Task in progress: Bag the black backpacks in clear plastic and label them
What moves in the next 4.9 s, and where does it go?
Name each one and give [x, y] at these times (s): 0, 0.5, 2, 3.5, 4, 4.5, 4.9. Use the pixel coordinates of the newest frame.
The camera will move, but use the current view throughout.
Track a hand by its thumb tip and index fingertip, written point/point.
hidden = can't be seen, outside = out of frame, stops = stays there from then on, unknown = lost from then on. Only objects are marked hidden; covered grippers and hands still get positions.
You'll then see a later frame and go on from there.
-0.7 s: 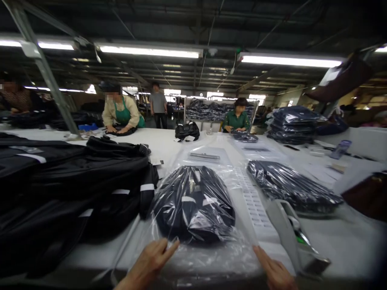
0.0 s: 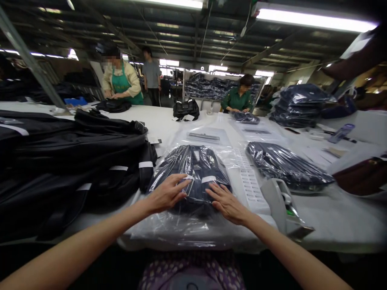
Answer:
left hand: [184, 197]/[190, 187] [190, 215]/[202, 210] [190, 217]/[200, 208] [200, 213]/[215, 213] [202, 213]/[210, 213] [203, 211]/[204, 211] [184, 241]/[189, 212]
right hand: [213, 203]/[206, 192] [208, 214]/[203, 201] [206, 208]/[199, 201] [221, 220]/[214, 216] [218, 211]/[212, 209] [217, 211]/[211, 209] [217, 208]/[212, 206]

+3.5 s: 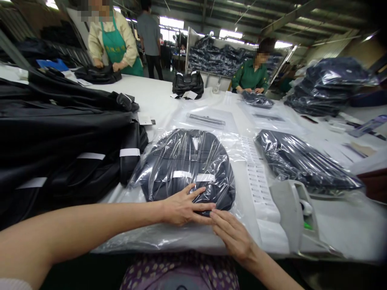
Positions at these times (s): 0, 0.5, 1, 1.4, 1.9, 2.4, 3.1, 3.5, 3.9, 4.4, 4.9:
left hand: [193, 218]/[213, 222] [197, 219]/[206, 221] [197, 217]/[199, 216] [169, 260]/[179, 221] [169, 219]/[167, 226] [177, 187]/[180, 199] [177, 188]/[175, 194] [179, 194]/[175, 193] [182, 197]/[177, 193] [182, 196]/[176, 193] [174, 192]/[176, 193]
right hand: [220, 234]/[211, 228] [217, 221]/[209, 217] [215, 219]/[208, 216] [216, 216]/[210, 214] [219, 210]/[212, 209] [219, 201]/[214, 203] [214, 187]/[216, 198] [217, 192]/[222, 188] [210, 190]/[212, 185] [217, 228]/[216, 193] [247, 208]/[240, 207]

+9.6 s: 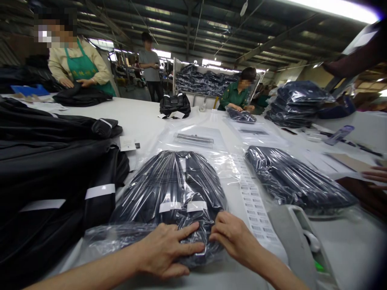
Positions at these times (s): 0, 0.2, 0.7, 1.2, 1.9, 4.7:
left hand: [186, 277]/[204, 247] [185, 277]/[203, 247] [184, 267]/[202, 245] [185, 266]/[201, 245] [187, 262]/[203, 247] [184, 262]/[203, 249]
right hand: [212, 234]/[213, 240] [212, 230]/[213, 237] [208, 225]/[213, 235] [210, 225]/[214, 234] [215, 247]/[215, 235] outside

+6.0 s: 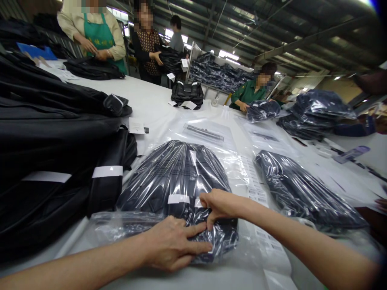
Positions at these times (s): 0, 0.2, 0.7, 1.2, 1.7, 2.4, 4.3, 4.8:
left hand: [192, 259]/[212, 248] [191, 259]/[213, 248] [193, 260]/[208, 252] [184, 193]/[190, 203] [170, 229]/[172, 196] [157, 216]/[155, 218] unknown
right hand: [210, 225]/[206, 205] [216, 196]/[216, 194] [214, 221]/[214, 217] [187, 245]/[174, 235] [183, 243]/[171, 234] [183, 241]/[171, 232] outside outside

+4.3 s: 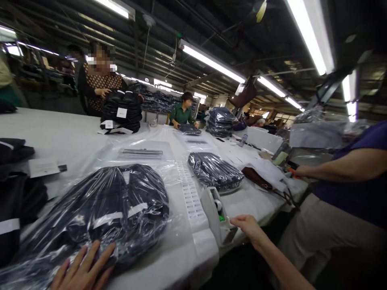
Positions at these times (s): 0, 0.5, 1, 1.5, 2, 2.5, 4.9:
right hand: [230, 219]/[230, 225] [235, 239]/[233, 245] unknown

